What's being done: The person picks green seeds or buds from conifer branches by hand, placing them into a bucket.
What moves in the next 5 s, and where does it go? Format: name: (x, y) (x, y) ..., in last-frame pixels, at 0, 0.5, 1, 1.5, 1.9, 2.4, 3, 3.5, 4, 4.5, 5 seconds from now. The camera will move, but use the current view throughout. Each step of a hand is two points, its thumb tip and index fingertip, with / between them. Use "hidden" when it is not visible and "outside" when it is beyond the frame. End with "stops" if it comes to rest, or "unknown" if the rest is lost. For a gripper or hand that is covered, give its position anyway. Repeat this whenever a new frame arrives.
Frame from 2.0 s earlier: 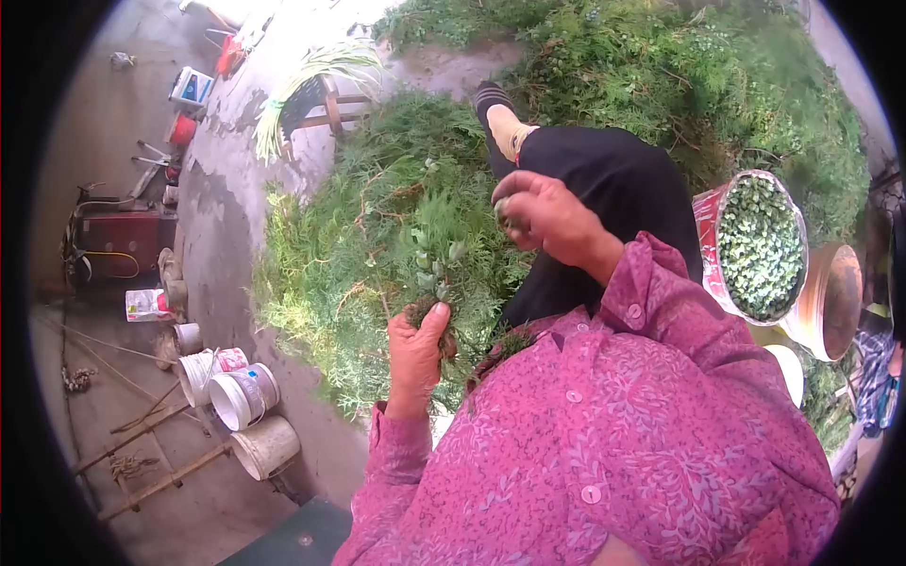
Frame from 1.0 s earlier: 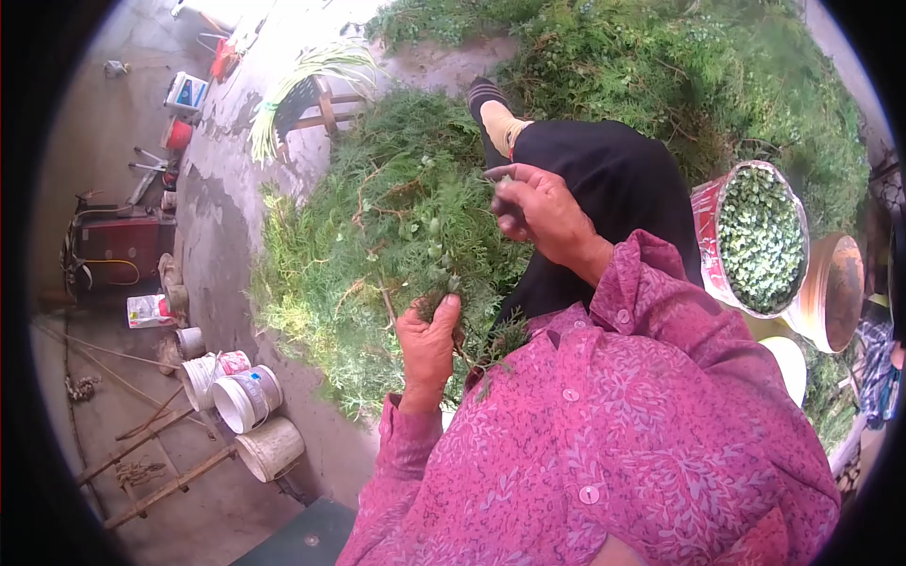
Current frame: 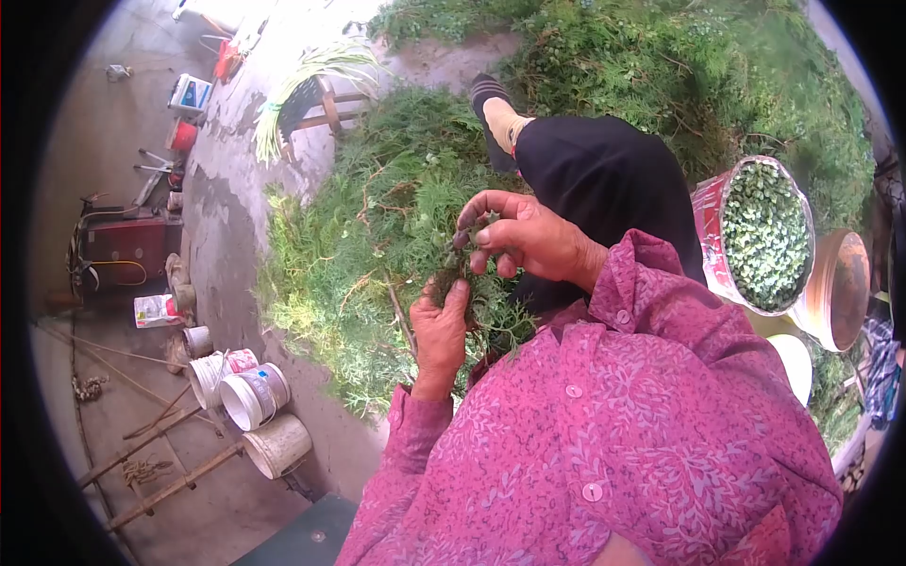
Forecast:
small conifer sprig: (459, 277) (461, 274) (465, 277) (470, 285) (468, 290) (472, 290) (487, 291) (501, 299) (500, 303) (503, 305) (492, 322)
handful of green seed cones: (488, 241) (489, 226) (486, 229) (493, 243) (512, 264) (484, 264) (522, 239) (503, 237) (491, 241) (496, 218) (636, 145)
left hand: (461, 281)/(465, 272) (471, 280)/(468, 263) (477, 281)/(475, 263) (473, 276)/(468, 258) (459, 269)/(463, 262) (474, 279)/(477, 272) (475, 291)/(471, 274) (479, 323)/(484, 284) (483, 321)/(485, 290) (482, 318)/(486, 287) (470, 321)/(465, 299)
right hand: (476, 226)/(469, 220) (466, 239)/(467, 236) (463, 248)/(474, 245) (474, 266)/(480, 267) (486, 236)/(480, 251) (474, 281)/(477, 258) (509, 221)/(502, 223) (494, 250)/(483, 220) (482, 257)/(491, 239) (482, 233)/(492, 225) (637, 121)/(642, 129)

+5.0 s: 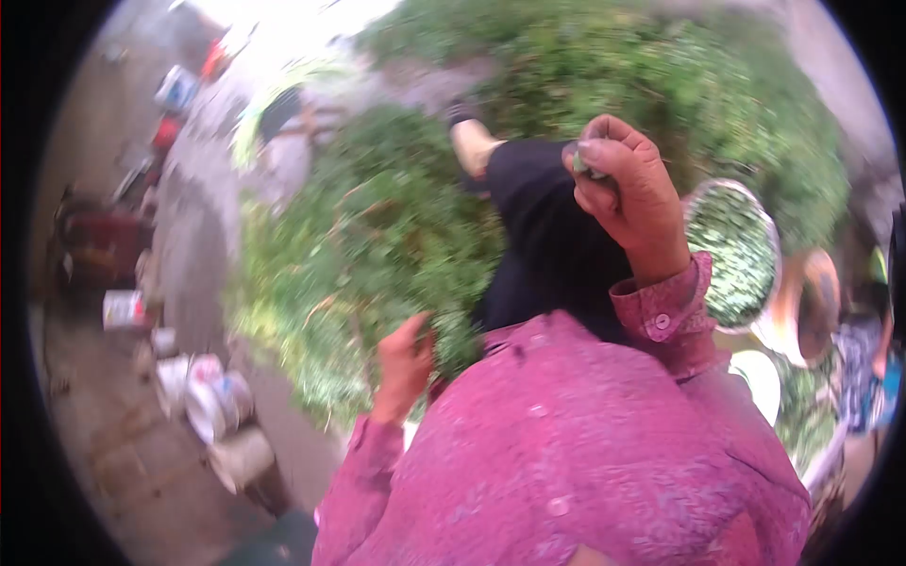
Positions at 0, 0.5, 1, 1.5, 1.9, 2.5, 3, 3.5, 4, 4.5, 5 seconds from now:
large conifer branch with brown stem: (365, 255) (365, 255) (365, 255) (346, 251) (300, 258) (248, 224) (326, 257) (365, 253) (323, 250) (278, 260) (279, 271)
handful of green seed cones: (586, 166) (777, 299) hidden hidden hidden hidden hidden hidden hidden hidden hidden
handful of green seed cones: hidden hidden hidden hidden hidden hidden hidden hidden hidden (392, 236) (431, 254)
left hand: (429, 335)/(424, 314) (345, 281)/(341, 280) (350, 280)/(340, 269) (325, 262)/(323, 269) (231, 275)/(237, 279) (143, 284)/(151, 269) (242, 263)/(247, 258) (303, 268)/(301, 263) (228, 301)/(240, 281) (186, 318)/(199, 306) (187, 320)/(198, 314)
right hand: (588, 144)/(593, 151) (791, 289)/(786, 288) (786, 283)/(781, 271) (759, 231)/(748, 227) (704, 140)/(689, 137) (378, 245)/(369, 239) (408, 319)/(383, 306) (429, 307)/(424, 285) (413, 298)/(394, 282) (391, 253)/(383, 236) (412, 268)/(407, 254)

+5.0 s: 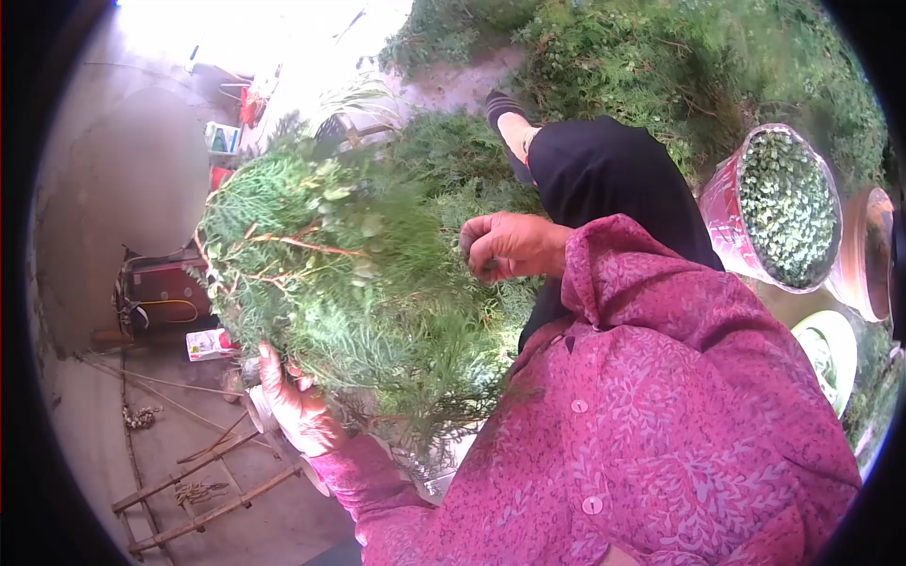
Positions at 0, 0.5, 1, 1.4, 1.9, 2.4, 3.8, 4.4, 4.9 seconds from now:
large conifer branch with brown stem: (347, 290) (388, 291) (452, 264) (448, 262) (456, 265) (452, 266) (437, 272) (440, 274) (450, 274)
handful of green seed cones: (478, 255) (487, 228) (476, 255) (467, 263) (470, 266) (466, 274) hidden (469, 263) (463, 213)
left hand: (264, 345)/(274, 339) (311, 328)/(319, 322) (467, 283)/(424, 243) (460, 273)/(447, 250) (464, 282)/(459, 271) (459, 290)/(454, 278) (422, 297)/(423, 310) (443, 299)/(441, 287) (437, 325)/(441, 315)
right hand: (463, 271)/(456, 257) (480, 174)/(467, 216) (455, 213)/(462, 249) (432, 233)/(454, 259) (466, 265)/(464, 263) (458, 266)/(454, 263) (457, 197)/(469, 198) (447, 239)/(456, 258) (458, 177)/(478, 170)

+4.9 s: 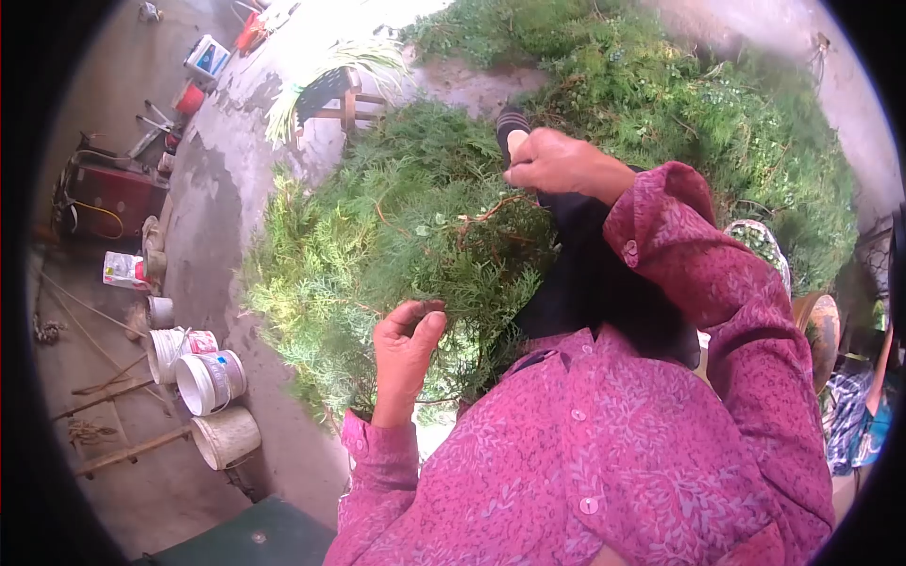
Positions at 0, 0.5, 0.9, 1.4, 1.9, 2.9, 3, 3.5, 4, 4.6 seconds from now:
large conifer branch with brown stem: (456, 266) (453, 260) (452, 257) (464, 253) (459, 252) (442, 234) (425, 232) (414, 221) (426, 223) (396, 227)
handful of green seed cones: (498, 208) (501, 163) (539, 126) (470, 190) (509, 155) (519, 167) (496, 192) (504, 213) (511, 231) (493, 271)
left hand: (441, 316)/(440, 307) (442, 309)/(441, 302) (445, 306)/(439, 298) (475, 301)/(466, 299) (463, 301)/(457, 301) (393, 264)/(407, 270) (377, 256)/(396, 261) (359, 242)/(380, 247) (360, 251)/(367, 261) (346, 260)/(357, 269)
right hand: (506, 171)/(521, 172) (494, 179)/(511, 173) (516, 108)/(521, 116) (461, 209)/(465, 197) (485, 151)/(483, 157) (493, 132)/(484, 156) (477, 164)/(478, 187) (457, 226)/(470, 241) (495, 210)/(511, 237) (473, 251)/(466, 254)

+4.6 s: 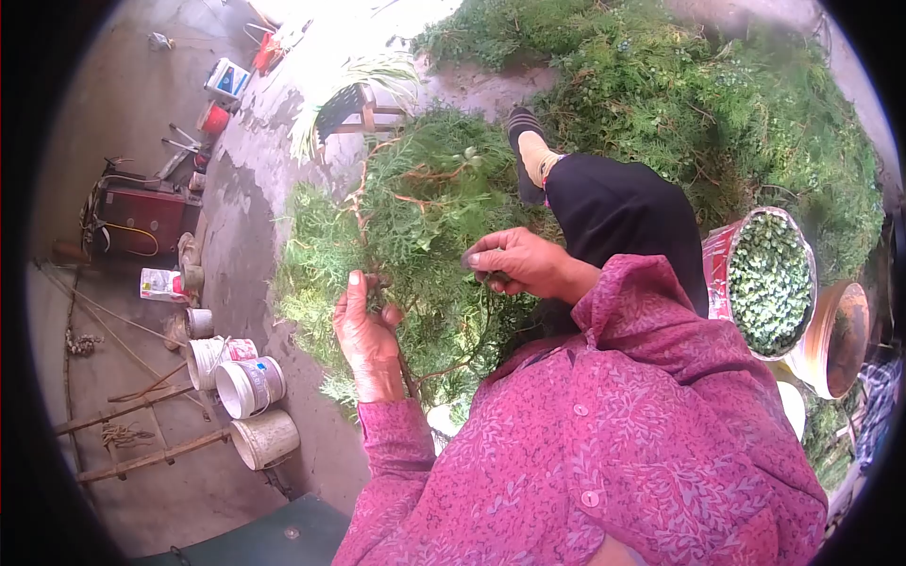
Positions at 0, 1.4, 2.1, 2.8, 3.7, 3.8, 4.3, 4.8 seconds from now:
large conifer branch with brown stem: (399, 241) (447, 233) (450, 234) (451, 226) (440, 232) stops
handful of green seed cones: (493, 276) (500, 245) (523, 229) (586, 257) hidden hidden hidden hidden
left hand: (354, 273)/(366, 280) (387, 259)/(413, 271) (390, 261)/(411, 272) (382, 260)/(388, 271) (372, 254)/(385, 268) (374, 253)/(389, 268) (385, 256)/(419, 266) (374, 253)/(416, 246)
right hand: (471, 258)/(467, 261) (483, 220)/(488, 226) (514, 195)/(511, 200) (580, 232)/(573, 233) (806, 252)/(808, 250) (812, 230)/(807, 229) (493, 239)/(493, 245) (500, 214)/(496, 227)

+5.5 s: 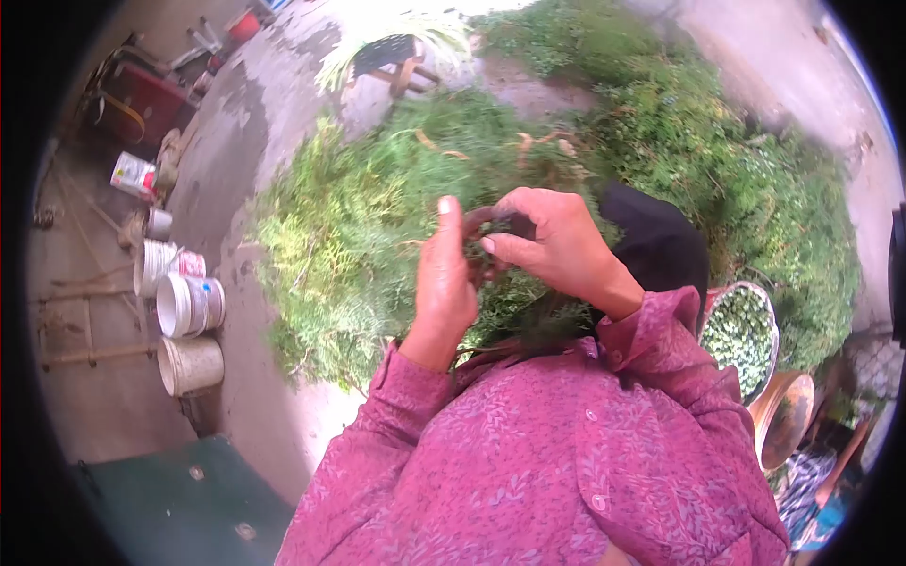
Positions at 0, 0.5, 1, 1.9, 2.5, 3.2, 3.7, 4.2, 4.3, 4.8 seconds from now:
large conifer branch with brown stem: (488, 205) (483, 204) (323, 157) (74, 196) hidden (396, 141) (461, 172) (512, 186) (526, 178) (529, 184)
left hand: (439, 201)/(490, 214) (430, 209)/(481, 219) (230, 160)/(244, 172) unknown
right hand: (500, 241)/(509, 220) (472, 255)/(469, 259) (790, 294)/(791, 284) (738, 235)/(739, 219) (653, 193)/(641, 173) (668, 181)/(648, 130) (609, 174)/(586, 135) (556, 208)/(553, 209) (561, 198)/(558, 197) (572, 199)/(568, 198)

